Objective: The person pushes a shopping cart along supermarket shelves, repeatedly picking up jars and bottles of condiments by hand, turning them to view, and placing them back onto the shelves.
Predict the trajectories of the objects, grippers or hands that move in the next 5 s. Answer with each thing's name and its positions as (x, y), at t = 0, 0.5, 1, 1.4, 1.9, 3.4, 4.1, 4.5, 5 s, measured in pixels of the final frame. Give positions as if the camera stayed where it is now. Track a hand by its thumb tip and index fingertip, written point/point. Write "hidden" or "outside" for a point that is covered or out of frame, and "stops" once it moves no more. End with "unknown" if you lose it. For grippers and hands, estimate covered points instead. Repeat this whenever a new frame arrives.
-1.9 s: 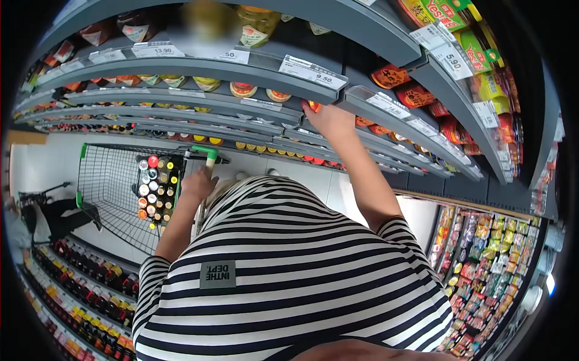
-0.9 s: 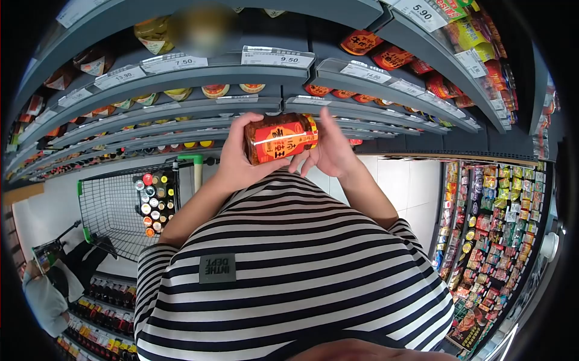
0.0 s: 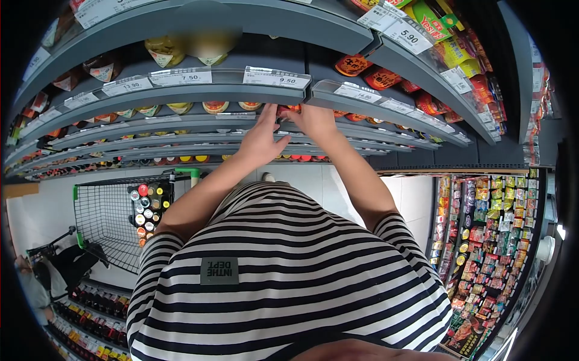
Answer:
shopping cart with green trim: (125, 215) (125, 215) (125, 215) (145, 219) (144, 228) (110, 242) (109, 232) (112, 222) (109, 218)
left hand: (290, 138)/(274, 98) (278, 148)/(271, 116) (208, 199)/(204, 177) (207, 196)/(206, 176) (201, 216)/(184, 208) (184, 228)/(181, 226) (180, 226)/(176, 224) (179, 227)/(175, 225) (176, 223)/(172, 224)
right hand: (285, 114)/(292, 100) (288, 104)/(293, 92) (294, 186)/(294, 181) (292, 188)/(288, 181) (284, 194)/(281, 190) (225, 208)/(225, 206) (242, 110)/(248, 94) (239, 97)/(242, 83) (240, 94)/(244, 86)

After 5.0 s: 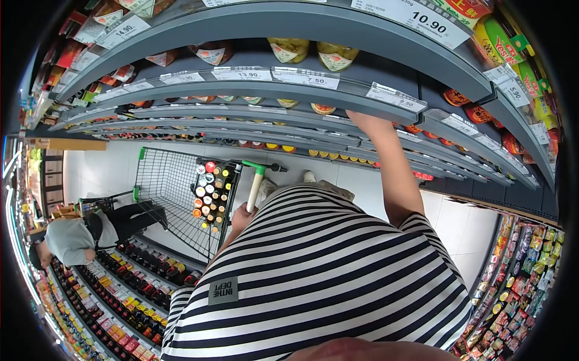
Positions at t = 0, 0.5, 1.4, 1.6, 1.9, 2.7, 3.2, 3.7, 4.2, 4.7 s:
red-lidded sauce jar with red and cream label: hidden hidden (351, 114) (355, 114) (358, 126) (336, 149) (361, 138) (360, 115) hidden hidden
left hand: (257, 208)/(251, 207) (257, 207)/(251, 207) (254, 207)/(249, 200) (254, 190)/(249, 182) (287, 168)/(279, 146) (334, 164)/(330, 143) (347, 160)/(347, 117) (338, 157)/(320, 115) (328, 155)/(309, 116) (324, 150)/(305, 110)
right hand: (348, 100)/(352, 92) (348, 100)/(352, 93) (346, 101)/(350, 89) (347, 110)/(353, 99) (352, 126)/(365, 114) (378, 135)/(346, 135) (355, 149)/(376, 126) (353, 109)/(363, 100) (332, 115)/(343, 107) (315, 97)/(320, 88)

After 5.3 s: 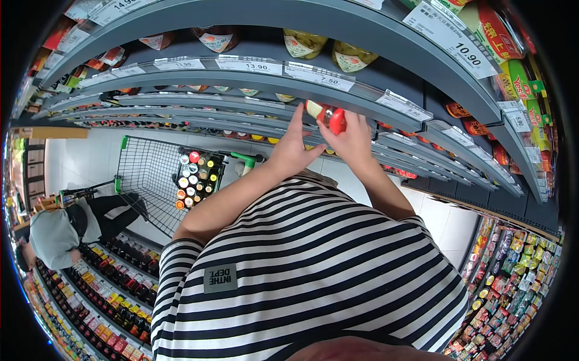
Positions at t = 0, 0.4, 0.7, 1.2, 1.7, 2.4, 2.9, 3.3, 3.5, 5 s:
red-lidded sauce jar with red and cream label: (326, 116) (319, 134) (323, 123) (322, 107) stops
left hand: (325, 150)/(302, 107) (326, 150)/(308, 115) (325, 140)/(302, 102) (323, 144)/(309, 103) (324, 146)/(307, 104) (259, 172)/(249, 149) (252, 171)/(248, 149) (247, 169)/(245, 149) (247, 169)/(244, 148) (244, 164)/(236, 142)
right hand: (323, 124)/(333, 105) (354, 117)/(325, 119) (326, 132)/(337, 106) (315, 106)/(323, 99) (322, 109)/(327, 103) (357, 124)/(365, 120) (360, 121)/(363, 119) (352, 126)/(361, 117) stops

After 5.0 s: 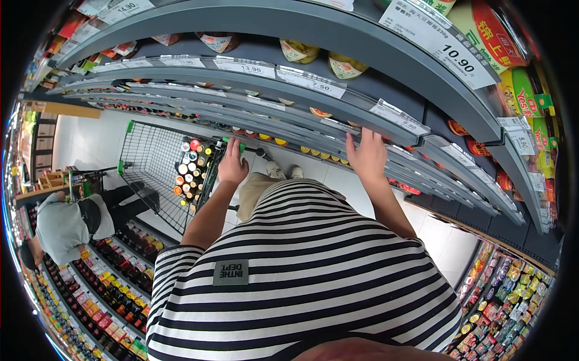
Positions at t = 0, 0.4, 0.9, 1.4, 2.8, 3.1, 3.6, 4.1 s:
shopping cart with green trim: (169, 169) (168, 168) (167, 167) (166, 166) (161, 168) stops

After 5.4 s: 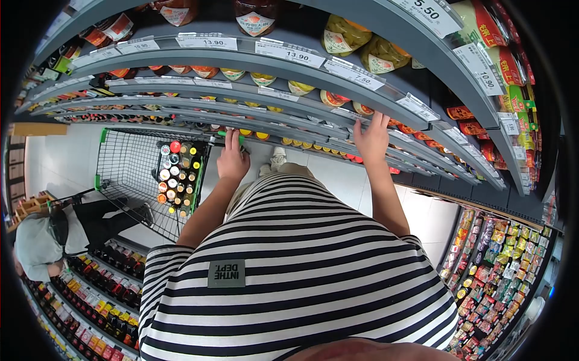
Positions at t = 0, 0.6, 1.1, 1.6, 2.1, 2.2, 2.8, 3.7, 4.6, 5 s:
shopping cart with green trim: (152, 175) (152, 174) (153, 176) (150, 177) (148, 176) (147, 176) (151, 174) (159, 168) (144, 173) (129, 170)
left hand: (243, 156)/(236, 131) (244, 157)/(236, 132) (244, 157)/(237, 131) (243, 156)/(236, 131) (243, 157)/(236, 132) (242, 156)/(235, 131) (242, 156)/(236, 131) (240, 153)/(235, 131) (231, 144)/(222, 128) (214, 151)/(208, 133)
right hand: (359, 121)/(377, 106) (358, 121)/(375, 106) (361, 123)/(375, 109) (361, 126)/(377, 105) (362, 125)/(376, 106) (361, 124)/(376, 105) (364, 124)/(375, 108) (366, 120)/(371, 112) (338, 109)/(347, 103) (311, 102)/(324, 95)

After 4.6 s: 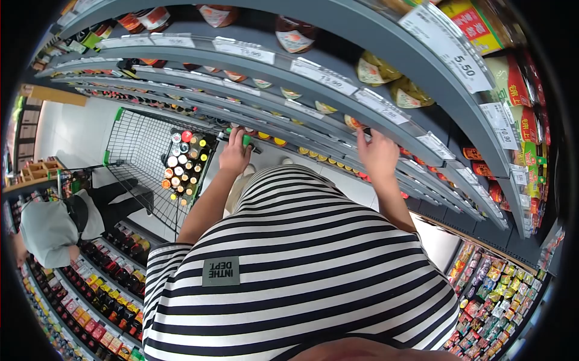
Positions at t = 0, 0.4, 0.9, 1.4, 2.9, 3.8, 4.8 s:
shopping cart with green trim: (160, 162) (145, 157) (133, 154) (137, 151) (139, 148) (130, 148) (131, 149)
left hand: (249, 148)/(243, 131) (232, 152)/(228, 134) (214, 150)/(211, 134) (210, 147)/(207, 131) (213, 144)/(208, 127) stops
right hand: (359, 133)/(369, 128) (335, 123)/(349, 118) (319, 101)/(336, 86) (313, 96)/(326, 81) (318, 97)/(327, 86) (312, 101)/(331, 84) (307, 103)/(324, 86)

